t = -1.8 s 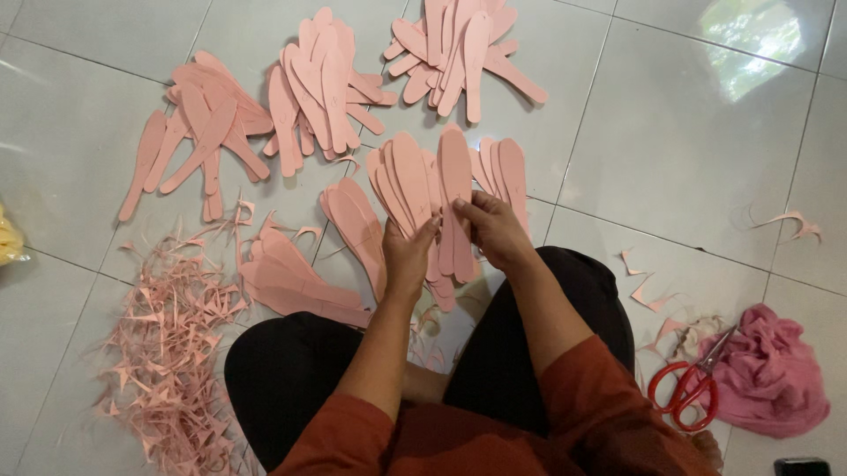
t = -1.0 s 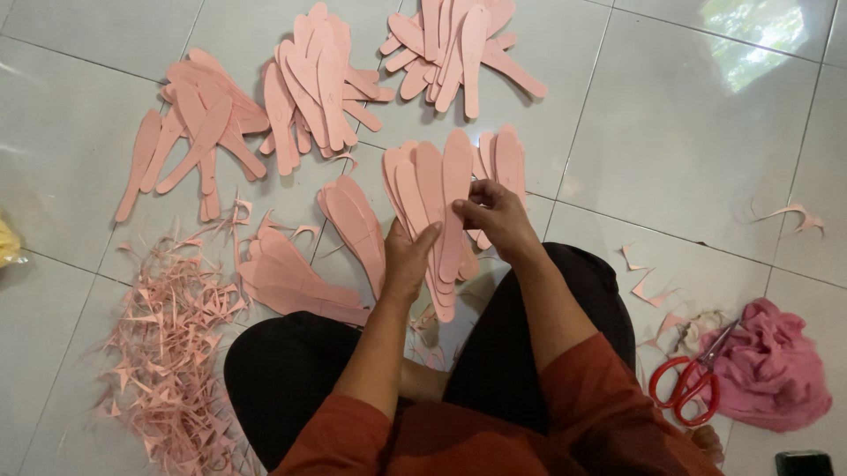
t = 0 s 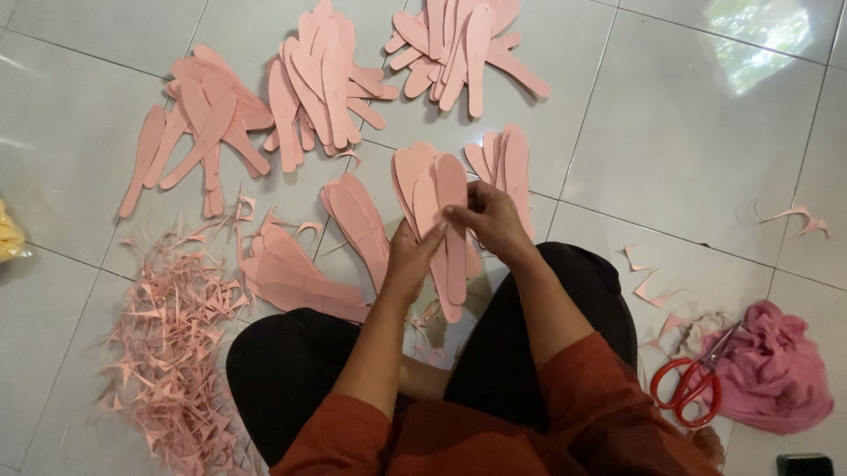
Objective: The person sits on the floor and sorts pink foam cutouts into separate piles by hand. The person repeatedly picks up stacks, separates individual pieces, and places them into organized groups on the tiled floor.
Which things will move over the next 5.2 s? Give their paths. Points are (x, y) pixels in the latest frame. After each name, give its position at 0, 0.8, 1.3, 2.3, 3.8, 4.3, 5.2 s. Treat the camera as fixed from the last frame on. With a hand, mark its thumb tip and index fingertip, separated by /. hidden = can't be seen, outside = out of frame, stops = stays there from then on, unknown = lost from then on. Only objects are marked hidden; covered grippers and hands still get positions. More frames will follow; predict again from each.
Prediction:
small stack of pink foam cutouts: (423, 212) (379, 210) (414, 203) (424, 207) (449, 219) (450, 219) hidden
narrow pile of pink foam cutouts: hidden (457, 230) (457, 230) (457, 230) (457, 230) (457, 230) (433, 194)
few pink foam cutouts: (453, 212) (463, 211) (445, 196) (524, 176) hidden hidden hidden
left hand: (441, 218)/(442, 206) (402, 209)/(398, 205) (431, 217)/(427, 204) (425, 215)/(435, 202) (431, 222)/(414, 207) (432, 225)/(406, 203) (476, 221)/(408, 189)
right hand: (446, 205)/(452, 195) (452, 206)/(455, 202) (445, 205)/(447, 192) (503, 160)/(549, 136) (443, 213)/(451, 202) (449, 220)/(457, 199) (498, 208)/(518, 183)

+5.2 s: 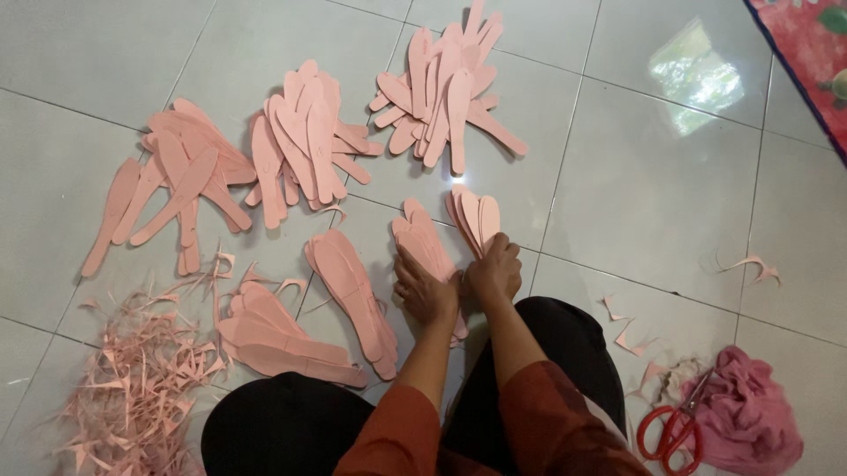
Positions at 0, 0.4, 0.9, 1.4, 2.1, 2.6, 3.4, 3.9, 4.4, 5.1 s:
fanned pile of pink foam cutouts: (480, 230) (486, 230) (484, 243) (484, 243) (484, 243) (484, 243) (484, 243) (484, 243) (484, 243) (496, 244)
narrow pile of pink foam cutouts: (426, 258) (424, 256) (426, 271) (420, 283) stops
large bunch of pink foam cutouts: (443, 95) (443, 95) (443, 95) (442, 107) (448, 94) (441, 97) (483, 109) (477, 145) (475, 153) (379, 200)
left hand: (460, 269)/(392, 238) (446, 272)/(401, 238) (432, 236)/(388, 214) (413, 112)/(361, 103) (447, 127)/(411, 128) (436, 159)/(404, 134) (484, 150)/(468, 144) (488, 165)/(480, 129) (481, 173)/(463, 126) (393, 203)/(402, 205)
right hand: (480, 256)/(499, 232) (466, 252)/(502, 216) (458, 183)/(492, 150) (475, 156)/(493, 141) (436, 145)/(446, 148) (459, 78)/(447, 28) (491, 143)/(495, 137) (472, 172)/(480, 141) (448, 176)/(445, 157) (482, 240)/(533, 217)

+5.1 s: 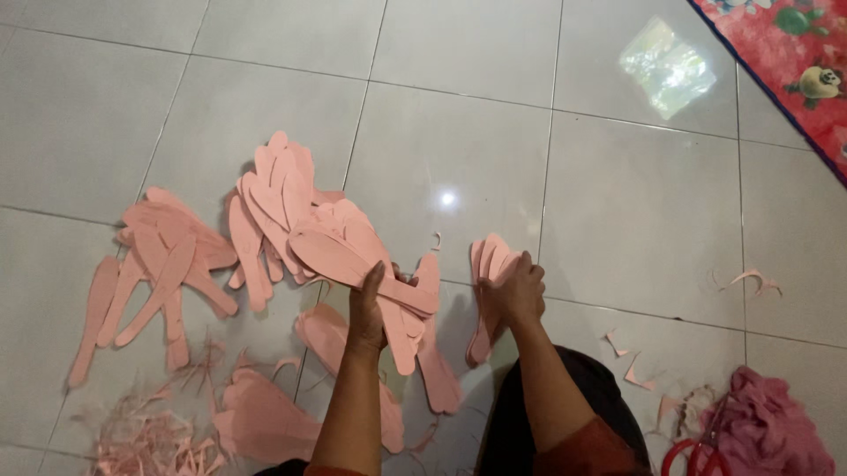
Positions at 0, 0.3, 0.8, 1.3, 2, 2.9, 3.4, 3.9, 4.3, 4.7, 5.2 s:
fanned pile of pink foam cutouts: (490, 284) (465, 296) hidden hidden hidden hidden hidden (509, 379) stops
large bunch of pink foam cutouts: (364, 264) (386, 289) (427, 273) (446, 267) (487, 280) (418, 250) (394, 256) (363, 260) (386, 259) (386, 264) (392, 266)
pair of pink foam cutouts: hidden hidden hidden (486, 270) (614, 279) (532, 228) (467, 230) (417, 185) stops
pink foam cutout: hidden hidden hidden hidden hidden hidden hidden hidden (478, 309) (493, 325) (505, 214)
left hand: (379, 263)/(390, 260) (406, 303)/(406, 285) (462, 292)/(453, 270) (474, 298)/(479, 294) (538, 306)/(530, 298) (462, 265)/(449, 258) (430, 266)/(432, 262) (399, 281)/(397, 271) (417, 282)/(425, 272) (413, 285)/(426, 274) (419, 292)/(426, 288)
right hand: (476, 280)/(524, 250) (450, 297)/(476, 251) (499, 296)/(495, 285) (486, 312)/(486, 292) (562, 305)/(550, 298) (495, 261)/(487, 254) (450, 245)/(450, 257) (424, 204)/(435, 202) (441, 260)/(439, 265) (464, 252)/(447, 252) (490, 197)/(484, 174)

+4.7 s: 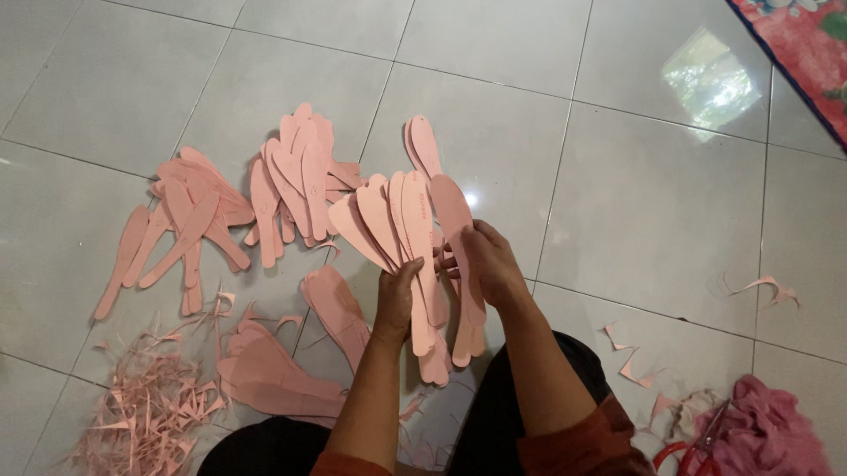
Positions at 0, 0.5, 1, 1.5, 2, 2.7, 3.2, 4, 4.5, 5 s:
large bunch of pink foam cutouts: (393, 238) (399, 241) (410, 234) (396, 246) (394, 238) (396, 238) (389, 243) (383, 240) (391, 247) (408, 251)
pink foam cutout: (459, 251) (493, 167) (476, 148) stops
pink foam cutout: hidden hidden (448, 221) (458, 236) (464, 225) (489, 180) stops
pink foam cutout: hidden hidden hidden hidden hidden (450, 251) (466, 232) (501, 197) stops
two pink foam cutouts: hidden hidden hidden hidden hidden hidden hidden (453, 235) (448, 229) (395, 307)
left hand: (416, 261)/(431, 253) (422, 269)/(430, 267) (455, 261)/(446, 247) (431, 261)/(426, 250) (429, 250)/(436, 249) (426, 259)/(433, 253) (421, 262)/(418, 251) (404, 260)/(417, 248) (413, 260)/(429, 256) (404, 266)/(427, 270)
right hand: (469, 233)/(454, 234) (501, 182)/(498, 161) (448, 233)/(452, 223) (468, 240)/(468, 234) (471, 232)/(470, 224) (452, 254)/(456, 248) (470, 229)/(472, 226) (451, 242)/(451, 232) (451, 246)/(444, 235) (427, 293)/(405, 281)

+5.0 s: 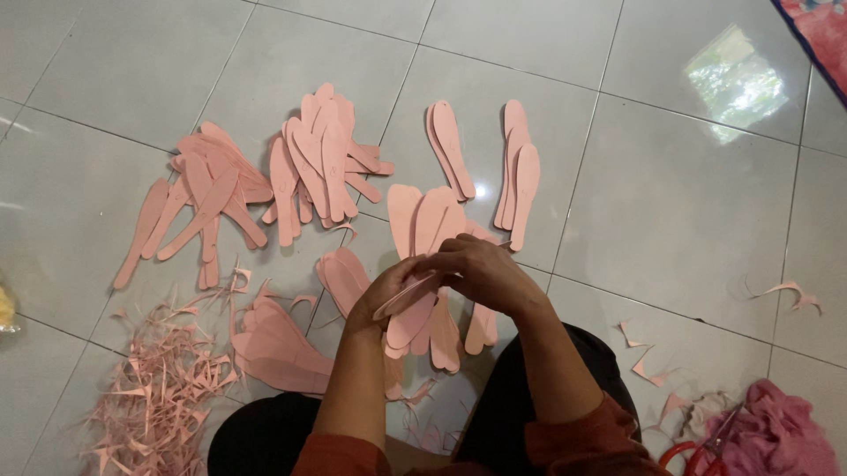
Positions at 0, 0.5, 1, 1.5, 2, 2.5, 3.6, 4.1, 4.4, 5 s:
large bunch of pink foam cutouts: (423, 238) (427, 221) (422, 226) (388, 241) (382, 231) (410, 230) (414, 230) (399, 232) (398, 242) (395, 235)
two pink foam cutouts: (413, 291) (423, 279) (418, 295) (474, 213) (443, 151) (443, 151) (443, 151) (443, 151) (443, 151) hidden
pink foam cutout: hidden hidden hidden hidden (419, 239) (474, 251) (549, 205) stops
few pink foam cutouts: hidden hidden hidden hidden hidden hidden (469, 246) (456, 247) (473, 211) (447, 151)
left hand: (418, 253)/(441, 258) (422, 239)/(444, 246) (416, 244)/(438, 251) (400, 255)/(416, 253) (423, 257)/(419, 242) (448, 255)/(443, 239) (432, 252)/(441, 242) (441, 253)/(434, 241) (407, 253)/(428, 248) (435, 253)/(438, 246)
right hand: (442, 280)/(420, 267) (445, 266)/(429, 250) (439, 263)/(434, 257) (463, 227)/(473, 223) (429, 215)/(447, 203) (473, 245)/(474, 232) (463, 230)/(462, 226) (453, 239)/(451, 237) (469, 195)/(467, 201) (470, 235)/(469, 235)

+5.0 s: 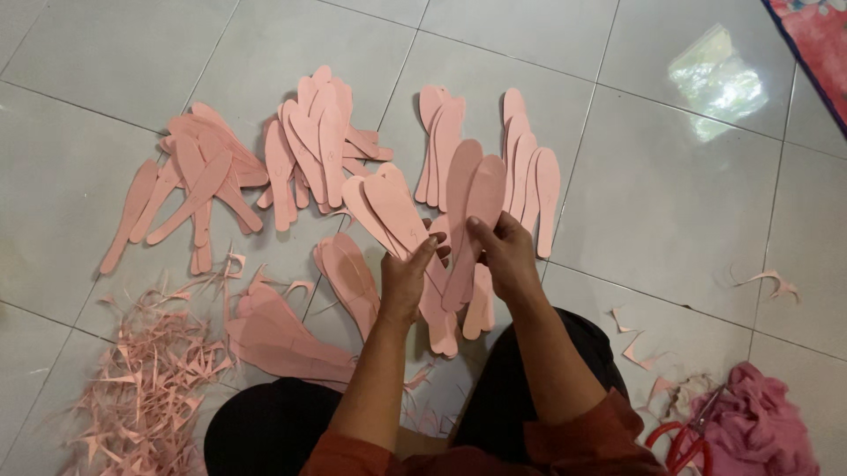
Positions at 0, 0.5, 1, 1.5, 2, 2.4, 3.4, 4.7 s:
large bunch of pink foam cutouts: (393, 222) (394, 228) (397, 225) (407, 230) (416, 223) (433, 228) (413, 223) (433, 226)
pink foam cutout: (478, 222) (499, 235) (567, 197) (567, 197) (567, 197) (567, 197) (567, 197) hidden
pink foam cutout: hidden (440, 226) (442, 221) (465, 149) stops
pink foam cutout: hidden hidden hidden hidden (468, 218) (544, 186) (546, 199) hidden
pink foam cutout: hidden hidden hidden hidden hidden hidden (462, 231) (548, 210)
left hand: (433, 240)/(436, 233) (439, 244)/(432, 232) (441, 240)/(435, 235) (400, 237)/(429, 230) (432, 256)/(437, 250) (453, 265)/(452, 255) (410, 231)/(435, 235) (438, 240)/(438, 241)
right hand: (468, 223)/(466, 223) (486, 228)/(485, 224) (446, 265)/(451, 259) (430, 237)/(451, 203) (484, 236)/(491, 238) (499, 218)/(529, 179) (465, 220)/(462, 218) (549, 197)/(549, 185)

